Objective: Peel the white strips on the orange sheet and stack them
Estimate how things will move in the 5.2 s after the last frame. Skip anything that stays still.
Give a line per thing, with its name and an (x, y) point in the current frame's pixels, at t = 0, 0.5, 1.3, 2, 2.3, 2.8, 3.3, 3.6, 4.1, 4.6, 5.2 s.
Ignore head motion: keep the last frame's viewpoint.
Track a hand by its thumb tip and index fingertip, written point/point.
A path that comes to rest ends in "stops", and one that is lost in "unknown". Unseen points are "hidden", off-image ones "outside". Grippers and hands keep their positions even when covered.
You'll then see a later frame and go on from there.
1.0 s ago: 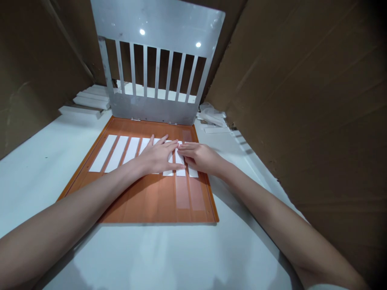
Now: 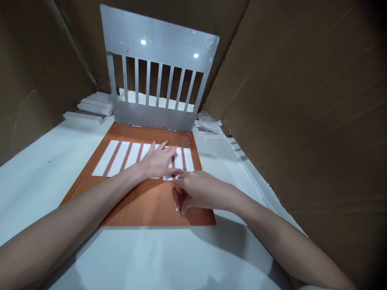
left hand: (183, 172)/(177, 160) (177, 171)/(176, 161) (171, 156)/(177, 160) (174, 158)/(176, 160) (183, 173)/(179, 155) (182, 171)/(179, 153) (183, 169)/(180, 153) (183, 166)/(180, 153) (181, 159)/(178, 158) (185, 162)/(181, 146) (184, 153)/(184, 144)
right hand: (184, 209)/(186, 209) (181, 187)/(176, 176) (179, 165)/(180, 162) (181, 161)/(179, 163) (182, 160)/(182, 163) (181, 159)/(182, 163) (181, 159)/(182, 163) (179, 159)/(182, 161) (188, 171)/(183, 174) (186, 183)/(184, 184) (186, 182)/(184, 185)

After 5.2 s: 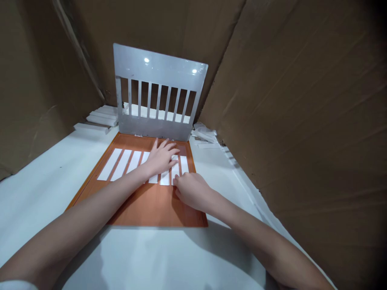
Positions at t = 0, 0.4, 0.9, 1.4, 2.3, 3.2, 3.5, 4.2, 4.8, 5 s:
left hand: (180, 160)/(180, 152) (185, 168)/(185, 165) (184, 166)/(184, 167) (186, 169)/(185, 167) (191, 181)/(185, 164) (190, 180)/(180, 160) (188, 179)/(183, 156) unknown
right hand: (181, 186)/(180, 189) (180, 187)/(178, 190) (180, 186)/(178, 189) (193, 153)/(187, 154) (182, 147)/(182, 148) (185, 165)/(181, 166) (187, 167)/(181, 169) stops

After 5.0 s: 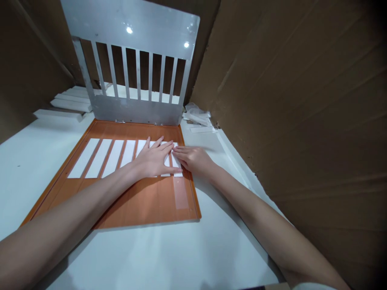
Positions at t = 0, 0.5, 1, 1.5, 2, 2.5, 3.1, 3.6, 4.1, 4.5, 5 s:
left hand: (180, 167)/(176, 144) (180, 167)/(176, 145) (180, 167)/(175, 145) (180, 167)/(176, 145) (179, 167)/(177, 145) (180, 169)/(176, 151) (180, 169)/(176, 151) (178, 170)/(175, 152) (176, 160)/(175, 152) (179, 163)/(176, 152) (179, 165)/(177, 147)
right hand: (178, 157)/(171, 156) (179, 157)/(171, 154) (179, 157)/(172, 154) (179, 157)/(171, 154) (180, 160)/(171, 159) (187, 210)/(187, 199) (184, 205)/(185, 196) (177, 176)/(180, 176) (176, 157)/(179, 158) stops

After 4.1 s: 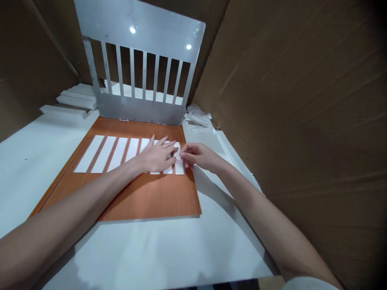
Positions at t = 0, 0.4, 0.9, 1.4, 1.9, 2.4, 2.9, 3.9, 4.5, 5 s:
white strip: (178, 160) (178, 160) (178, 160) (178, 160) (178, 160) (178, 160) (178, 160) (178, 160) (180, 157) (175, 138)
left hand: (178, 158)/(177, 151) (181, 162)/(178, 151) (181, 164)/(179, 147) (182, 163)/(179, 147) (181, 159)/(178, 148) (180, 154)/(177, 149) (184, 153)/(177, 149) (178, 147)/(176, 149) (141, 145)/(148, 148) (132, 139)/(141, 136)
right hand: (179, 156)/(182, 157) (179, 156)/(181, 158) (179, 155)/(182, 157) (179, 155)/(182, 158) (177, 154)/(183, 154) (187, 154)/(183, 156) (184, 168)/(176, 169) (184, 171)/(178, 172) (181, 158)/(174, 141) (175, 135)/(176, 123)

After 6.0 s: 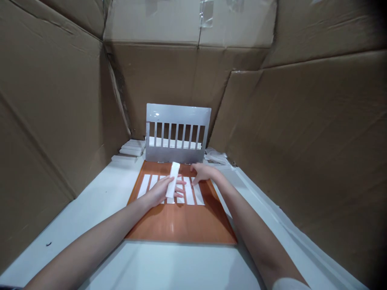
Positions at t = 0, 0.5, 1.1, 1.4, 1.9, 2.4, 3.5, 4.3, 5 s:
white strip: (162, 178) (162, 178) (162, 178) (162, 178) (162, 178) (162, 178) (162, 178) (160, 190) (141, 176)
white strip: (173, 190) (173, 190) (173, 190) (173, 190) (173, 190) (173, 190) (168, 191) (138, 175) hidden
white strip: (180, 192) (180, 192) (180, 192) (180, 192) (180, 192) hidden (146, 176) hidden hidden
white strip: (189, 191) (189, 191) (189, 191) (189, 192) (174, 181) (165, 176) hidden hidden hidden
white strip: (198, 193) (197, 183) (173, 180) (170, 178) hidden hidden hidden hidden hidden
left hand: (175, 177)/(181, 175) (174, 176)/(179, 174) (178, 180)/(181, 177) (175, 177)/(177, 173) (174, 173)/(180, 176) (170, 175)/(170, 170) (150, 173)/(151, 170) (147, 171)/(146, 169) (148, 172)/(150, 169)
right hand: (192, 184)/(189, 172) (193, 173)/(191, 168) (177, 167)/(174, 163) (185, 187)/(184, 176) (177, 172)/(176, 166) unknown

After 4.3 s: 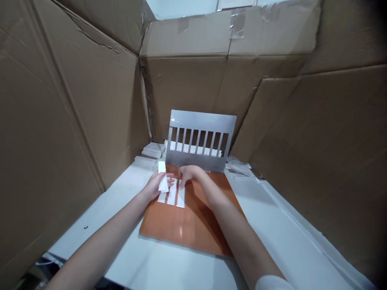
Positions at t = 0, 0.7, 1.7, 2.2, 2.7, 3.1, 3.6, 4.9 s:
white strip: (162, 197) (162, 197) (162, 197) (162, 190) (161, 194) (160, 197) (156, 189) (188, 193)
white strip: (172, 194) (172, 194) (161, 175) (147, 169) (148, 168) (146, 168) (149, 169) hidden
white strip: (181, 194) (165, 178) hidden hidden hidden hidden hidden hidden
left hand: (168, 174)/(167, 172) (170, 175)/(171, 173) (165, 173)/(168, 171) (150, 167)/(154, 164) (150, 167)/(155, 165) (149, 167)/(153, 163) (153, 168)/(159, 166) (182, 198)/(187, 190)
right hand: (181, 190)/(181, 181) (165, 170)/(165, 161) (165, 166)/(165, 161) (160, 194)/(164, 179) unknown

